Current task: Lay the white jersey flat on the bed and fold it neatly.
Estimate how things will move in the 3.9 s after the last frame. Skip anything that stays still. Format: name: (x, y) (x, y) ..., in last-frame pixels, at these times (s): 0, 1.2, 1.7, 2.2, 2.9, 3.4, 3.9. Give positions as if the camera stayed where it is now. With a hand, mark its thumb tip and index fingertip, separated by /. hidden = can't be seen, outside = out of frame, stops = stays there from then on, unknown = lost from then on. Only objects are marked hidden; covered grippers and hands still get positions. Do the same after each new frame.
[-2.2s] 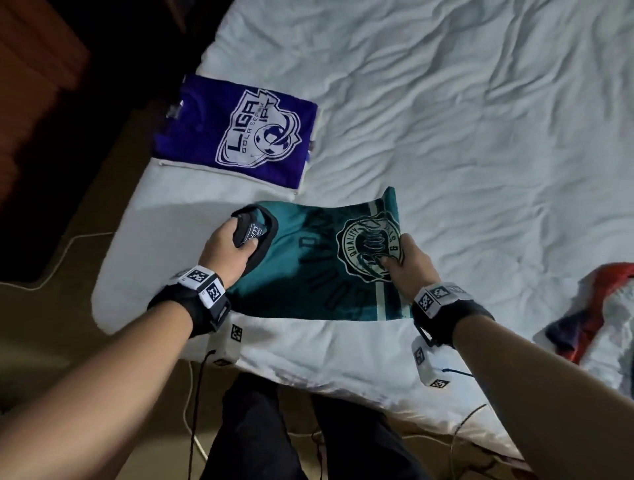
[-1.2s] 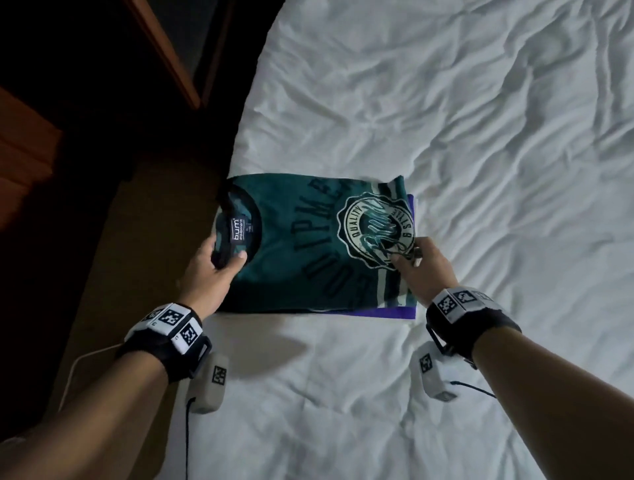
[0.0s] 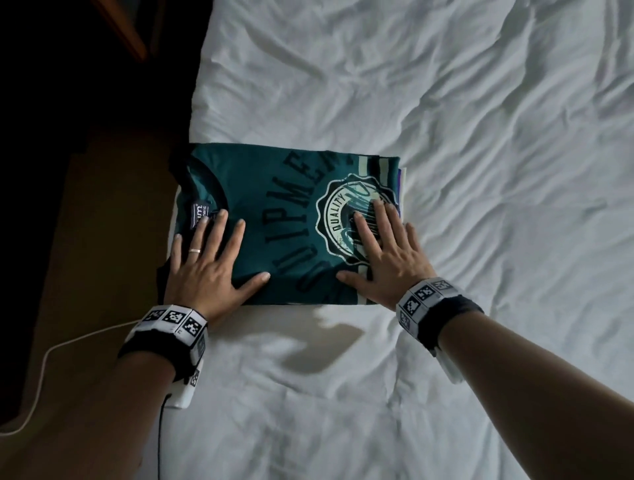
left hand: (266, 271)/(240, 220) outside outside outside unknown
right hand: (339, 272)/(360, 212) outside outside outside unknown

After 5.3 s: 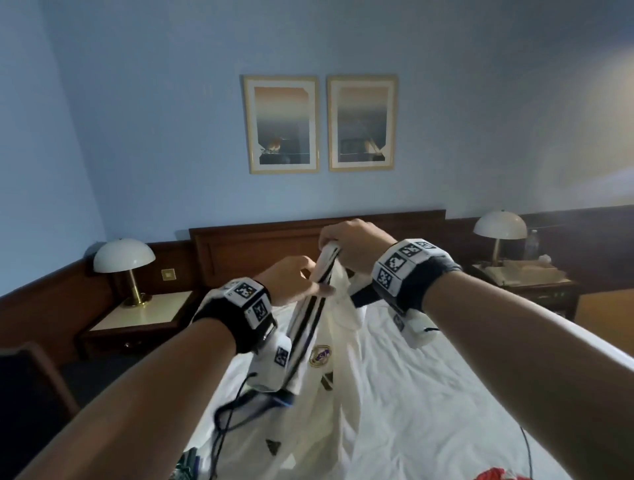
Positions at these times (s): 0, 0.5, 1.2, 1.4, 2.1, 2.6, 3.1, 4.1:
white jersey with navy trim: (312, 396) (317, 383) (278, 346) (284, 354) (291, 368) (340, 365) (368, 374) (369, 386)
left hand: (332, 294)/(318, 284) (304, 257)/(294, 260) (279, 196)/(284, 205) (264, 200)/(275, 207) (235, 251)/(240, 257) (291, 332)/(281, 321) (314, 299)/(312, 317) (269, 300)/(280, 314)
right hand: (342, 248)/(322, 253) (361, 250)/(364, 259) (321, 288)/(319, 269) (300, 292)/(310, 293) (354, 281)/(345, 284) (306, 272)/(304, 280) (347, 277)/(356, 280) (411, 323)/(408, 322)

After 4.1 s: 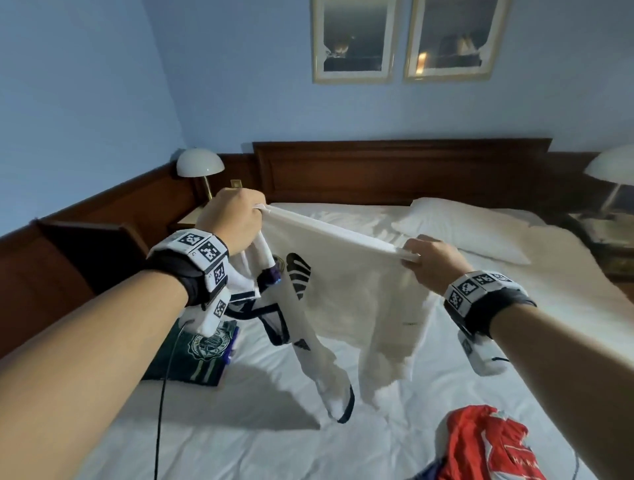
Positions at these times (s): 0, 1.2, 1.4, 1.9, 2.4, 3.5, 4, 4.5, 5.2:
white jersey with navy trim: (337, 302) (261, 309) (263, 301) (291, 292) (300, 301) (310, 257) (301, 398) (304, 401) (310, 404)
left hand: (248, 210)/(253, 223) (187, 219)/(197, 228) (202, 224)/(201, 233) (207, 216)/(222, 220) (228, 248)/(216, 240) (230, 272)/(231, 263) outside outside outside
right hand: (405, 257)/(404, 255) (395, 273)/(390, 271) (406, 277)/(403, 278) (436, 254)/(427, 262) (422, 266)/(427, 268) (408, 280)/(401, 278) outside outside outside

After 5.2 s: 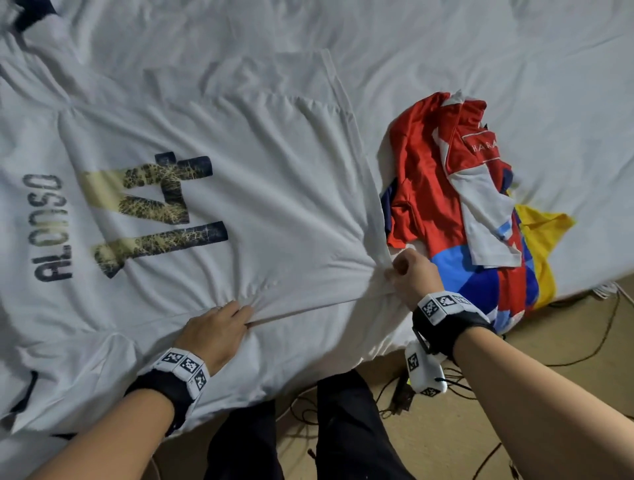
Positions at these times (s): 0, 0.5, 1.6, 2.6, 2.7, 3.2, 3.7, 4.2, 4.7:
white jersey with navy trim: (193, 203) (187, 210) (140, 243) (179, 226) (187, 223) (177, 226) (164, 220) (135, 209) (130, 214)
left hand: (237, 342)/(244, 324) (158, 337)/(155, 345) (49, 469)/outside (26, 386)/(31, 409) (42, 391)/(38, 407) outside outside/(12, 282) outside outside
right hand: (391, 273)/(397, 271) (322, 308)/(316, 298) (130, 422)/(139, 418) (144, 364)/(155, 351) (172, 353)/(175, 342) (74, 260)/(93, 262) outside outside outside

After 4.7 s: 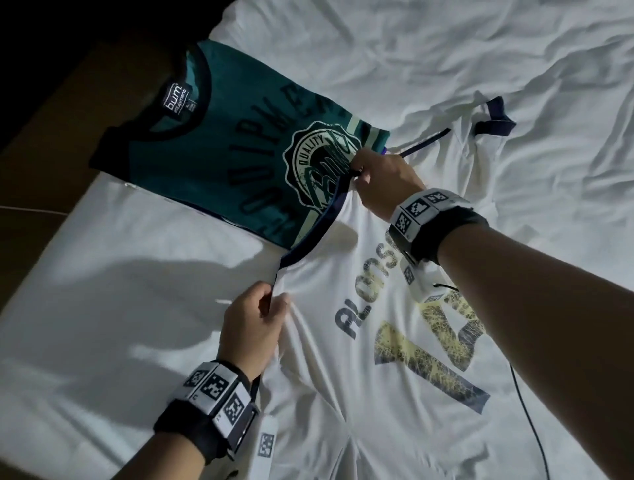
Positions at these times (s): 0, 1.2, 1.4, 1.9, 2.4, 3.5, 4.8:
white jersey with navy trim: (466, 346) (485, 375) (479, 368) (479, 368) (483, 371) (508, 385) (485, 374)
left hand: (283, 293)/(270, 316) (256, 458)/(236, 437) outside/(368, 464) outside/(436, 454) (507, 455)/(472, 404) outside/(480, 435) (349, 463)/outside
right hand: (364, 170)/(352, 167) outside outside outside (618, 421)/(609, 407) outside outside

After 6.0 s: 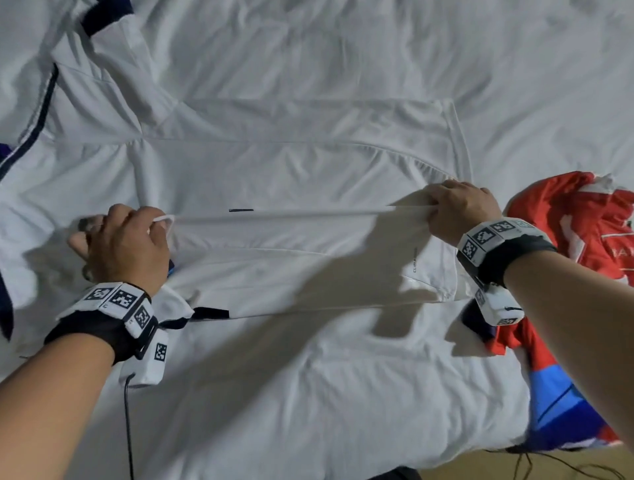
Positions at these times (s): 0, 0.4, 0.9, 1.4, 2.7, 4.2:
white jersey with navy trim: (248, 203) (248, 204) (248, 204) (248, 204) (248, 330) (239, 349)
left hand: (155, 224)/(157, 222) (240, 275)/(227, 229) (264, 297)/(234, 242) (272, 303)/(234, 236) (130, 478)/(168, 436) outside/(12, 381)
right hand: (441, 212)/(422, 199) (395, 241)/(398, 217) (402, 261)/(430, 224) (349, 260)/(359, 219) (448, 427)/(418, 392) (158, 406)/(150, 363)

